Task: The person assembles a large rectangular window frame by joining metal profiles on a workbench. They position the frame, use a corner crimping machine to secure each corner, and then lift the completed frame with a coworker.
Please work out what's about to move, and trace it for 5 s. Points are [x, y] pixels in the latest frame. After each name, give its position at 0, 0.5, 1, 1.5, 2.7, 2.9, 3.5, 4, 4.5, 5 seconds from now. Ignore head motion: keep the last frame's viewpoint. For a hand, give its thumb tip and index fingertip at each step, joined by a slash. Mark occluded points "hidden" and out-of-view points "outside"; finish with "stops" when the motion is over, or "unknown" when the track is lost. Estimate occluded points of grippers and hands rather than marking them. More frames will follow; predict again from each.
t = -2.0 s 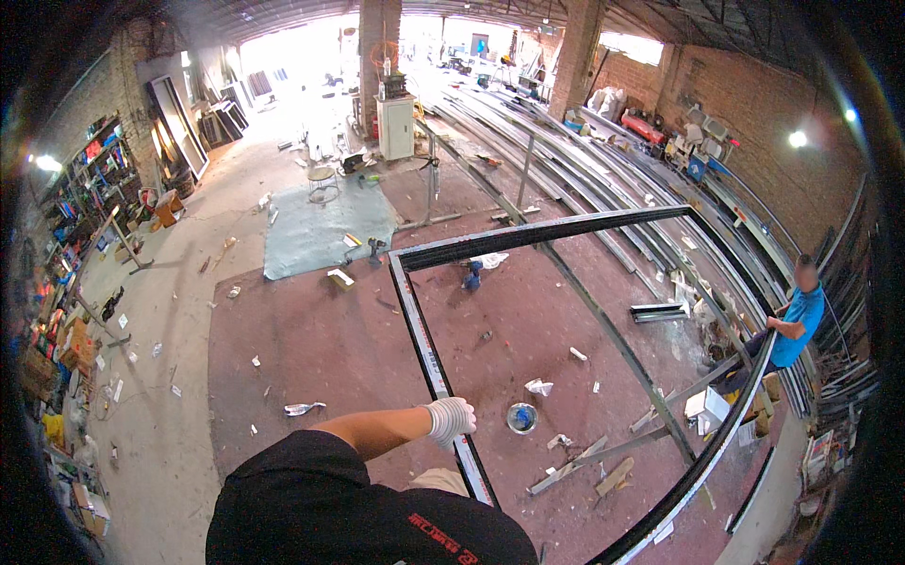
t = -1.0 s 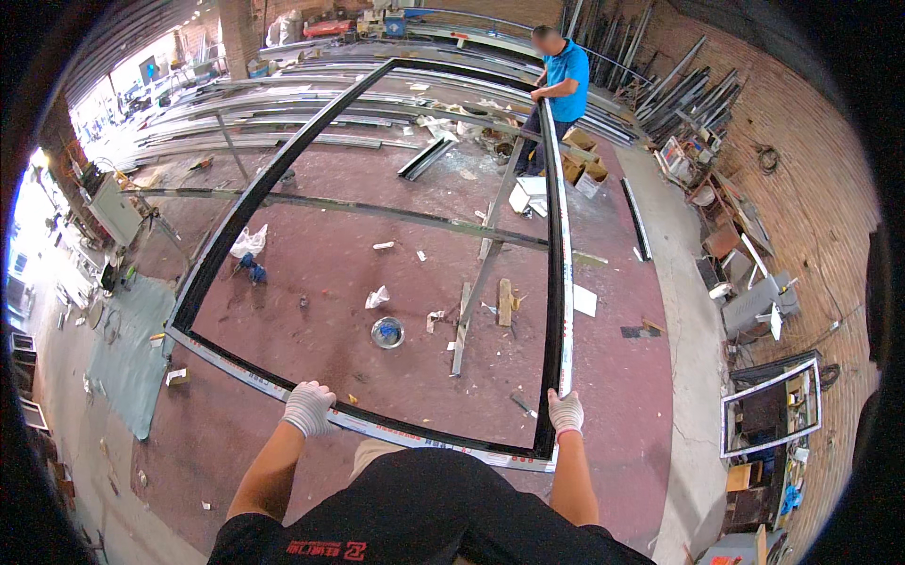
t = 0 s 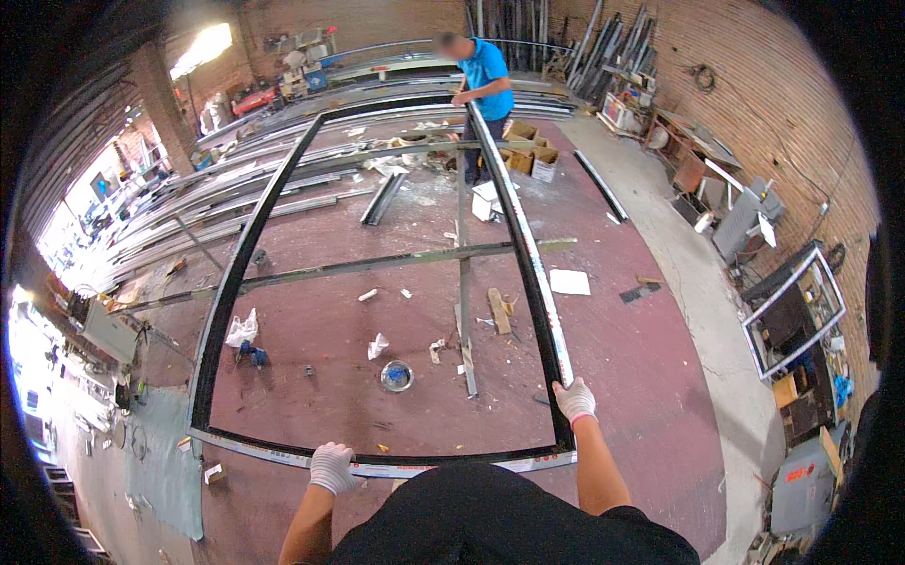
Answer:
right hand: [555, 384]/[575, 387] [556, 383]/[576, 386] [555, 384]/[575, 387] [553, 384]/[574, 387] [552, 383]/[572, 387] [552, 384]/[573, 387] [552, 385]/[572, 389] [553, 384]/[572, 389] [553, 384]/[573, 388] [504, 421]/[529, 393]

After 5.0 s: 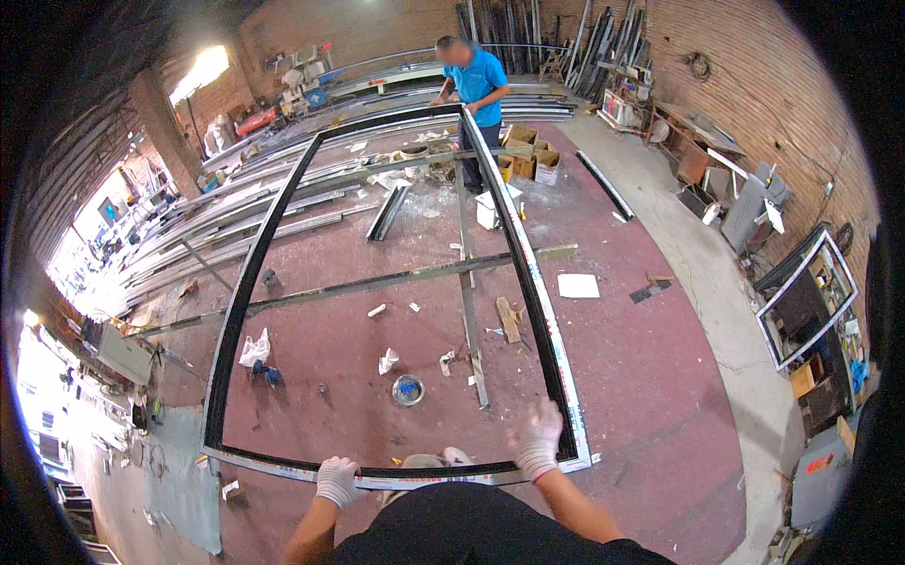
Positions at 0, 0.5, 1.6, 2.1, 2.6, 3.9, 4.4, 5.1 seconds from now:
large black and white window frame: [520, 260] [518, 257] [500, 254] [493, 255] [506, 256] hidden hidden hidden
left hand: [368, 490]/[355, 477] [370, 490]/[356, 473] [294, 472]/[312, 463] [295, 470]/[314, 462] [279, 474]/[303, 474] [860, 257]/[857, 213] unknown
right hand: [508, 434]/[532, 405] [461, 485]/[457, 458] [427, 496]/[437, 469] [428, 493]/[433, 470] [437, 501]/[436, 483] unknown

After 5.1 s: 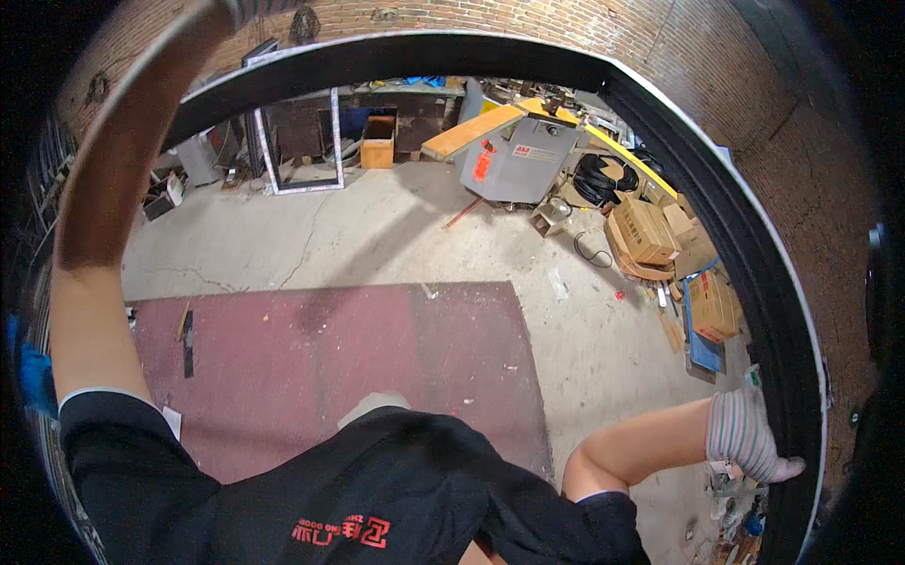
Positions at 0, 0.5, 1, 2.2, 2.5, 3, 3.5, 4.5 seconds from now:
large black and white window frame: [424, 54] [555, 76] [580, 92] [544, 88] [538, 91] stops
left hand: [359, 2]/outside [477, 82]/[456, 75] [502, 102]/[487, 96] [515, 105]/[500, 103] [511, 110]/[497, 108] [509, 114]/[495, 112] [510, 118]/[498, 116] [502, 118]/[488, 116]
right hand: [810, 448]/[814, 445] [740, 261]/[742, 259] [676, 210]/[680, 207] [619, 163]/[616, 164] [613, 160]/[610, 162] [609, 146]/[616, 146] [610, 157]/[618, 155] [611, 161]/[618, 150]

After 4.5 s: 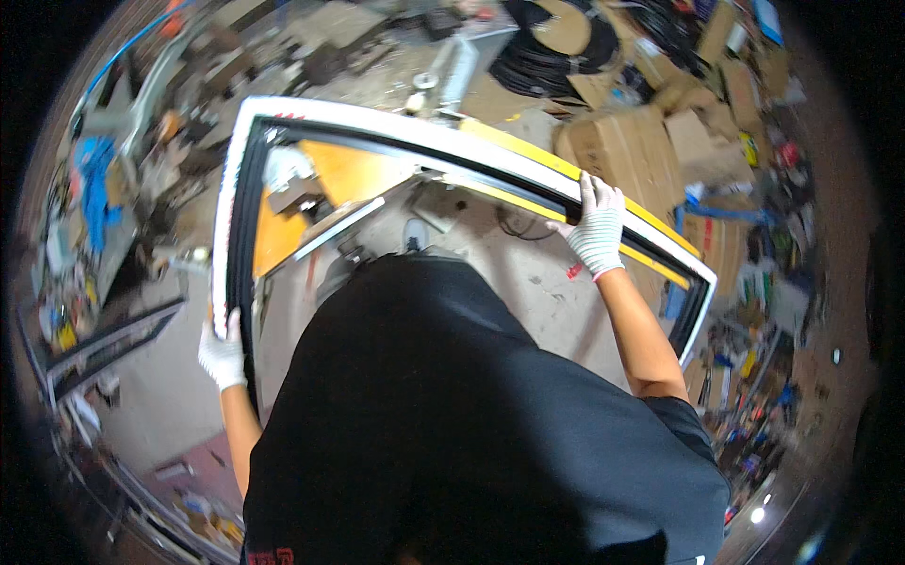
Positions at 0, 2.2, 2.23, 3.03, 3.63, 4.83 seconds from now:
large black and white window frame: [259, 116] [274, 105] [273, 106] [267, 111] [268, 108] [284, 104]
left hand: [235, 310]/[217, 318] [258, 295]/[230, 283] [258, 295]/[230, 283] [249, 303]/[235, 298] [233, 311]/[206, 298] [275, 180]/[253, 171]
right hand: [554, 222]/[584, 174] [544, 158]/[566, 115] [543, 157]/[565, 114] [577, 211]/[605, 176] [578, 234]/[611, 191] [373, 136]/[408, 110]

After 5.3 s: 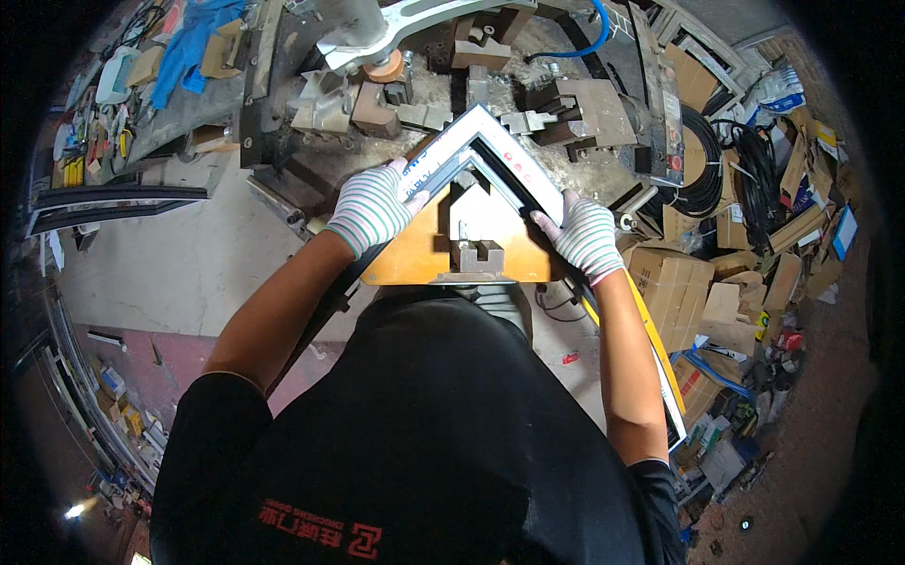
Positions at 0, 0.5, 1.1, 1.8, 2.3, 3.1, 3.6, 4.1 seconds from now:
metal clamp arm with pneumatic cylinder: [382, 34] [382, 34] [382, 34] [382, 34] [382, 34] [433, 46] [505, 37] [475, 32]
left hand: [421, 197]/[400, 176] [421, 197]/[398, 180] [423, 197]/[397, 181] [423, 194]/[395, 182] [423, 177]/[395, 159] [473, 77]/[436, 19] [543, 94]/[487, 32] [515, 79]/[486, 24]
right hand: [530, 217]/[569, 211] [531, 222]/[561, 206] [532, 221]/[554, 199] [531, 217]/[547, 195] [529, 211]/[547, 191] [521, 204]/[536, 186] stops

